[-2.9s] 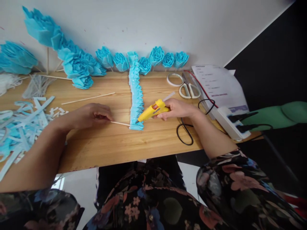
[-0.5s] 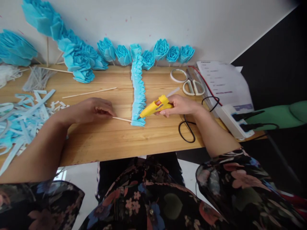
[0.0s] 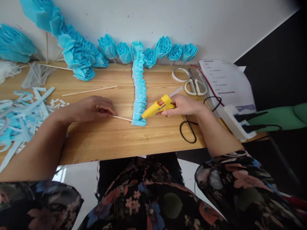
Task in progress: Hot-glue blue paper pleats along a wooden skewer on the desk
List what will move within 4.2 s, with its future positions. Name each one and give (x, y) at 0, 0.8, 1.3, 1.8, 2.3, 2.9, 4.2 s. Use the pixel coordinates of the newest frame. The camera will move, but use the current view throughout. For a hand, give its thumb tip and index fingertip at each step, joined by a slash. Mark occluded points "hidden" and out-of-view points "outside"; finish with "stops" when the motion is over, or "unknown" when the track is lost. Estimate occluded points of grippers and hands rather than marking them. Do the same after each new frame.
yellow hot glue gun: (157, 106) (157, 106) (158, 105) (159, 104) (161, 101) (159, 102) (162, 95)
right hand: (159, 116)/(158, 114) (160, 115)/(159, 114) (161, 113)/(160, 113) (162, 114)/(162, 114) (162, 112)/(164, 110) (159, 113)/(165, 112) (161, 104)/(162, 104)

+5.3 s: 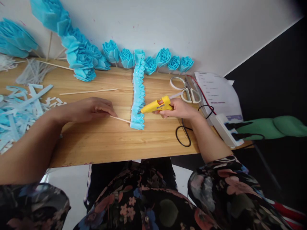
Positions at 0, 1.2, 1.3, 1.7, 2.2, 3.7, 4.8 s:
yellow hot glue gun: (157, 105) (156, 105) (158, 103) (157, 100) (156, 102) (162, 96) (158, 99)
right hand: (157, 115)/(157, 113) (156, 115)/(156, 112) (157, 112)/(157, 110) (157, 109)/(158, 109) (156, 111)/(157, 111) (161, 104)/(160, 104) (157, 107)/(159, 107)

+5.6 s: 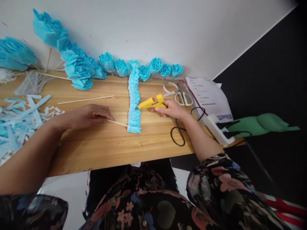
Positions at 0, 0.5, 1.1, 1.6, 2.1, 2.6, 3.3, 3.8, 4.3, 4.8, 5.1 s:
yellow hot glue gun: (152, 102) (152, 102) (152, 98) (149, 101) (151, 99) (150, 101) (150, 101) (153, 97) (150, 99) (153, 95) (150, 99)
left hand: (109, 119)/(113, 124) (109, 119)/(112, 121) (111, 120)/(109, 122) (110, 119)/(109, 122) (110, 120)/(107, 121) (110, 119)/(108, 122) (111, 120)/(108, 123) stops
right hand: (152, 110)/(153, 111) (153, 109)/(153, 109) (152, 105)/(153, 107) (151, 108)/(149, 107) (151, 106)/(151, 107) (150, 108)/(149, 108) (149, 109)/(150, 109) (153, 105)/(152, 105) (150, 106)/(149, 107) (153, 104)/(153, 105) (151, 106)/(151, 107)

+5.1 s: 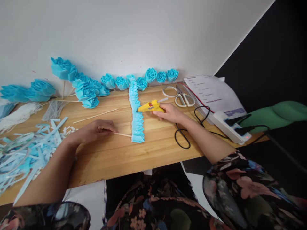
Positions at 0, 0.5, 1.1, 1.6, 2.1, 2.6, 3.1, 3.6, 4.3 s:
yellow hot glue gun: (150, 106) (150, 106) (153, 101) (148, 104) (148, 101) (152, 99) (151, 103) (152, 100) (151, 102)

